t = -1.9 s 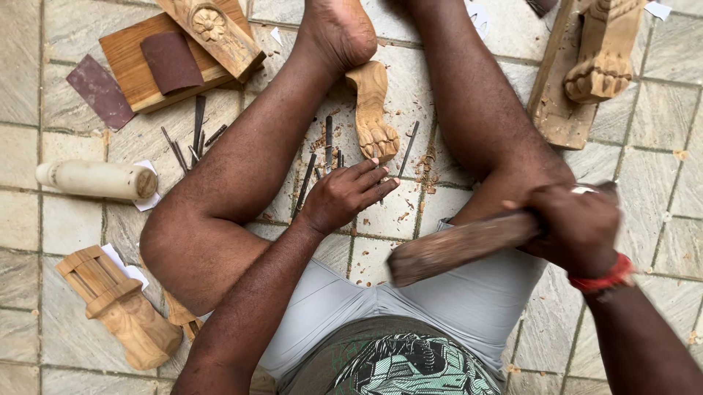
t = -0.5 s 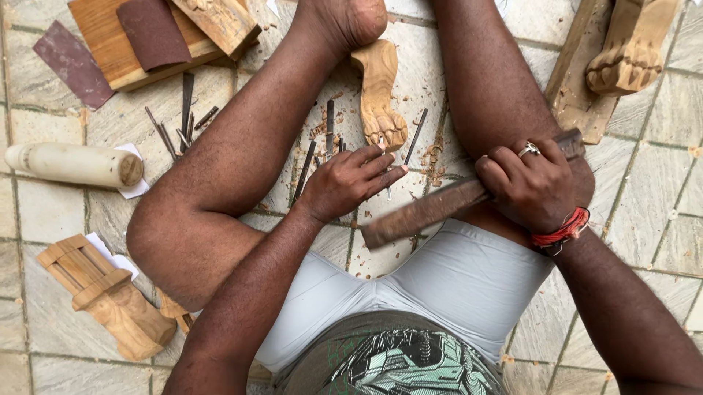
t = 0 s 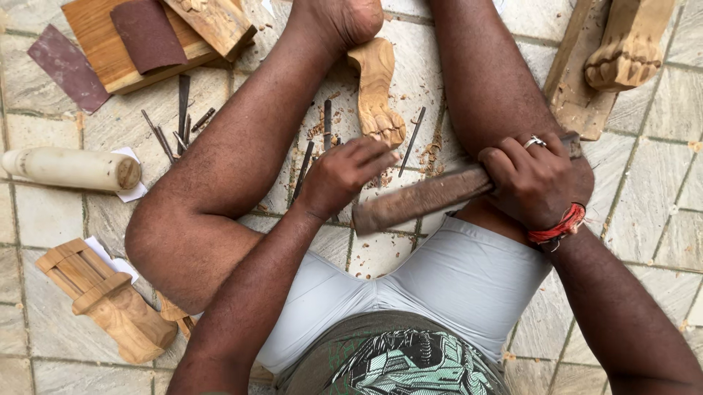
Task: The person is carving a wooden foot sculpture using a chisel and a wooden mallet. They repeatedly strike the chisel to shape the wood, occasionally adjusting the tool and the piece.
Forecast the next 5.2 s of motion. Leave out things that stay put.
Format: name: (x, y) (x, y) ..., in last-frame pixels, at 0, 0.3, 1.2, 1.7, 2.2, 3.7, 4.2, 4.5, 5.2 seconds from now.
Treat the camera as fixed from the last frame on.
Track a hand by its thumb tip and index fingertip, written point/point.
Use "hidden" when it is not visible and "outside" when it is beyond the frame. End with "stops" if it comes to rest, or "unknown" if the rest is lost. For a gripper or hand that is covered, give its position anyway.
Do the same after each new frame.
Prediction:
dark wooden mallet bar: (467, 183) (465, 192) (463, 186) (462, 189) (572, 170) (460, 198) (462, 188) (458, 186) (480, 177)
thin metal chisel: (380, 182) (378, 183) (384, 183) (387, 182) (430, 164) (417, 144) hidden hidden hidden
left hand: (376, 164)/(394, 155) (377, 164)/(395, 157) (380, 173)/(401, 165) (380, 164)/(399, 156) (424, 172)/(437, 158) (411, 161)/(428, 136) (351, 137)/(361, 113) (360, 145)/(378, 135) (382, 167)/(394, 159)
right hand: (482, 158)/(488, 158) (485, 161)/(482, 162) (476, 159)/(487, 164) (471, 161)/(484, 160) (491, 201)/(489, 186) (423, 218)/(415, 225) (442, 211)/(424, 214) (442, 207)/(423, 210) (443, 212)/(434, 210)

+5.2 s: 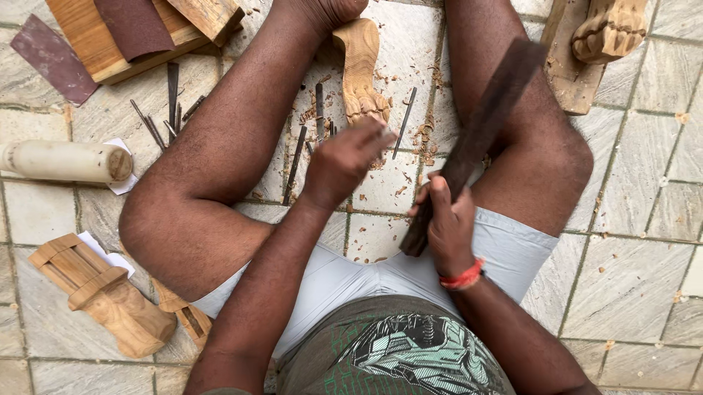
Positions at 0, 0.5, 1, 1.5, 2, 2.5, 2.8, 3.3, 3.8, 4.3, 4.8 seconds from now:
dark wooden mallet bar: (476, 143) (486, 171) (465, 172) (456, 166) (460, 172) (456, 175) (463, 177) (467, 175) (463, 160) (458, 171) (460, 178)
left hand: (377, 138)/(389, 129) (378, 154)/(395, 144) (380, 152)/(399, 144) (377, 150)/(399, 145) (381, 121)/(393, 116) (381, 153)/(399, 146) (380, 155)/(401, 146) (381, 150)/(403, 145) (382, 133)/(397, 129) (382, 153)/(401, 143) (384, 152)/(404, 145)
right hand: (439, 179)/(430, 179) (461, 166)/(483, 150) (466, 153)/(467, 145) (457, 149)/(460, 135) (465, 151)/(464, 142) (459, 152)/(459, 145) (452, 159)/(463, 142) (456, 157)/(472, 146) (465, 140)/(474, 138) (458, 152)/(467, 148) (454, 157)/(475, 152)

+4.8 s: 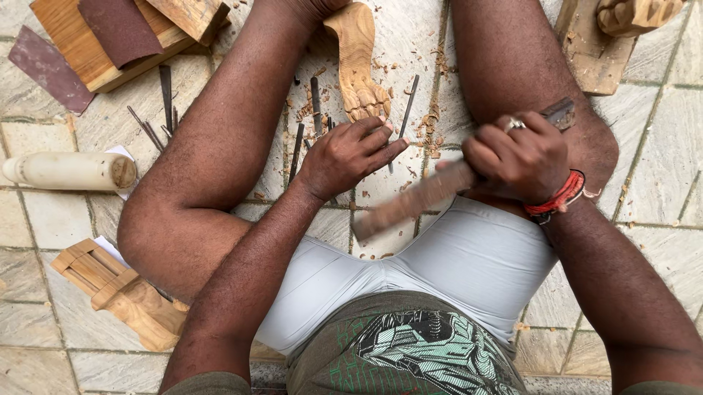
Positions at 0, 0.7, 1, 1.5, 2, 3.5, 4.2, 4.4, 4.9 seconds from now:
dark wooden mallet bar: (465, 172) (470, 160) (462, 162) (463, 173) (459, 165) (454, 156) (455, 159) (460, 166) (465, 158)
thin metal chisel: (389, 159) (389, 155) (359, 134) (380, 159) (381, 154) (375, 149) (381, 151) (382, 148) (374, 132)
left hand: (384, 147)/(404, 138) (380, 145)/(399, 135) (366, 117)/(377, 111) (378, 150)/(393, 141) (375, 139)/(394, 133) (371, 135)/(391, 129) (374, 133)/(395, 128) (377, 139)/(397, 130) (383, 113)/(395, 106)
right hand: (458, 150)/(481, 144) (461, 137)/(484, 139) (462, 136)/(478, 135) (445, 158)/(474, 148) (457, 143)/(476, 145) (458, 136)/(471, 133) (463, 139)/(475, 137) (458, 147)/(477, 142) (462, 140)/(479, 135)

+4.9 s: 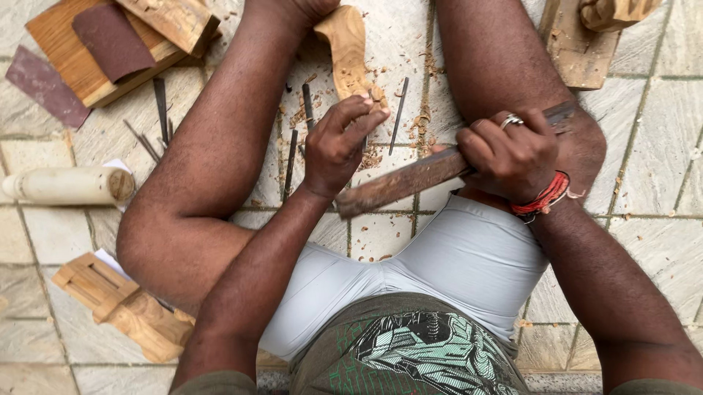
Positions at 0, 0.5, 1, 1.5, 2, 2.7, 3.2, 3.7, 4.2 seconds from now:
dark wooden mallet bar: (455, 160) (452, 157) (473, 131) (507, 103) (514, 92) (480, 87) (457, 85) (490, 120) (548, 219)
thin metal chisel: (365, 138) (377, 156) (319, 91) (344, 118) (325, 129) (301, 153) hidden hidden hidden
left hand: (372, 120)/(383, 113) (373, 141)/(391, 133) (330, 92)/(335, 82) (355, 121)/(353, 121) (343, 125)/(333, 121) (314, 170)/(306, 155) (290, 174)/(291, 172) (292, 171)/(299, 165) (286, 162)/(289, 163)
right hand: (450, 143)/(468, 137) (451, 143)/(466, 138) (481, 112)/(506, 109) (520, 95)/(546, 93) (521, 88)/(554, 86) (454, 109)/(468, 92) (438, 119)/(446, 100) (465, 156)/(475, 139) (517, 242)/(518, 227)

